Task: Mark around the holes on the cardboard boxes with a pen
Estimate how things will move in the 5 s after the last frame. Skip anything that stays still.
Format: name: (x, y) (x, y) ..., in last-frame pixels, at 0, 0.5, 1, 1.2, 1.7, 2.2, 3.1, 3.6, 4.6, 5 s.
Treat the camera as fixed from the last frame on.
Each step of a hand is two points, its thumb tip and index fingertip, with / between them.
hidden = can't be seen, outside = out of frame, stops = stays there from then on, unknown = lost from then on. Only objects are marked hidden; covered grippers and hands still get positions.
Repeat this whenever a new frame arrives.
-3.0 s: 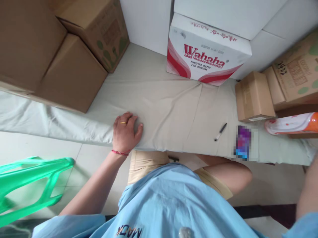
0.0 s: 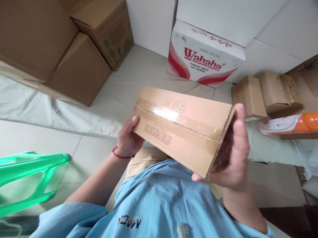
brown coconut-print cardboard box marked 2422: (183, 131) (196, 128) (202, 119) (202, 120) (194, 118) (188, 123) (199, 116) (179, 123) stops
black and clear pen: (217, 129) (217, 129) (217, 129) (217, 129) (217, 129) (217, 129) (217, 129) (217, 129) (275, 112) (234, 107)
left hand: (133, 114)/(145, 114) (164, 144)/(160, 117) (150, 150)/(162, 114) (167, 145)/(161, 116) (158, 133)/(156, 114) (155, 133)/(145, 112) (135, 132)/(151, 118) (148, 133)/(140, 129) (192, 145)/(205, 133) (192, 145)/(204, 133)
right hand: (189, 171)/(235, 120) (240, 140)/(231, 123) (229, 150)/(244, 135) (231, 151)/(247, 135) (205, 163)/(232, 138) unknown

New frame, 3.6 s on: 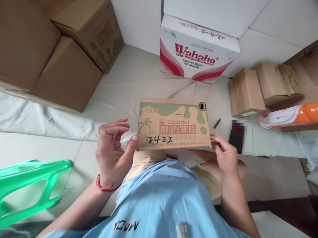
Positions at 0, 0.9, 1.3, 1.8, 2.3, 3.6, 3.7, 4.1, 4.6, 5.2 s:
black and clear pen: (216, 126) (272, 105) (227, 102) (224, 107) (221, 107) (224, 109) (223, 109) (225, 110) (229, 110) (229, 110)
left hand: (139, 137)/(131, 132) (188, 145)/(200, 132) stops
right hand: (212, 142)/(209, 135) (249, 107)/(252, 112) (210, 99)/(216, 100) (208, 103)/(208, 105) (207, 102)/(206, 105) (208, 106)/(207, 110) (207, 106)/(206, 109) (209, 107)/(207, 110) (213, 108)/(211, 110) (214, 106)/(211, 109)

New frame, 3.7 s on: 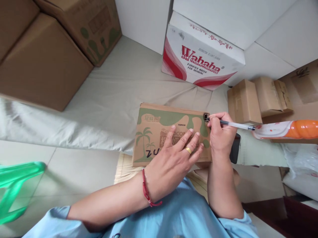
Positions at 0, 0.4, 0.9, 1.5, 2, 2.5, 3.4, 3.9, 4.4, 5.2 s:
black and clear pen: (231, 124) (232, 125) (235, 126) (235, 125) (235, 125) (235, 125) (234, 123) (233, 122) (244, 132) (211, 128)
right hand: (212, 117)/(210, 120) (213, 119)/(211, 122) (217, 119)/(214, 122) (218, 118)/(215, 121) (218, 119)/(216, 121) (218, 116)/(216, 119) (218, 117)/(215, 116) (216, 117)/(213, 117) (226, 120)/(225, 120) (228, 143)/(245, 144)

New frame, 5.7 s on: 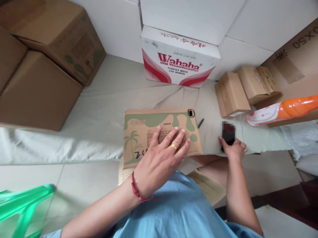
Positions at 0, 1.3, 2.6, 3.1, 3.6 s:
brown coconut-print cardboard box marked 2422: (162, 136) (162, 136) (162, 136) (152, 141) (62, 80)
black smartphone: (228, 136) (203, 139) (226, 138) stops
right hand: (220, 138)/(233, 139) (189, 141)/(211, 132) (208, 133)/(200, 130) (185, 140)/(183, 122) (187, 144)/(185, 138)

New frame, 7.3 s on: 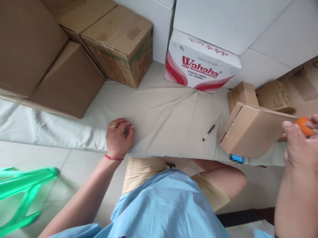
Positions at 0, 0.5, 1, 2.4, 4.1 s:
small plain cardboard box with a corner hole: (253, 130) (252, 130) (221, 129) (179, 160) (202, 155)
left hand: (131, 126)/(131, 125) (132, 126)/(133, 126) (144, 132)/(144, 130) (143, 139)/(157, 133) (156, 146)/(169, 129)
right hand: (277, 121)/(309, 113) (263, 132)/(273, 132) (245, 135)/(236, 130) (230, 161)/(217, 146) (226, 162)/(231, 149)

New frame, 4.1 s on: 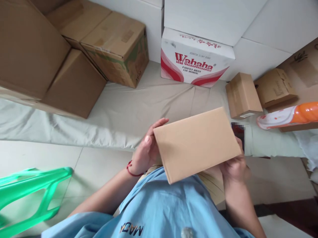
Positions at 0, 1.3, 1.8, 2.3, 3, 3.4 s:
small plain cardboard box with a corner hole: (197, 144) (208, 129) (202, 120) stops
black and clear pen: hidden hidden hidden hidden (266, 102) (247, 90)
left hand: (151, 135)/(165, 121) (181, 172)/(191, 157) (174, 155)/(186, 152) (219, 151)/(223, 131) (213, 145)/(231, 129) (217, 144)/(228, 127)
right hand: (223, 150)/(227, 138) (225, 109)/(215, 104) (226, 105)/(221, 108) unknown

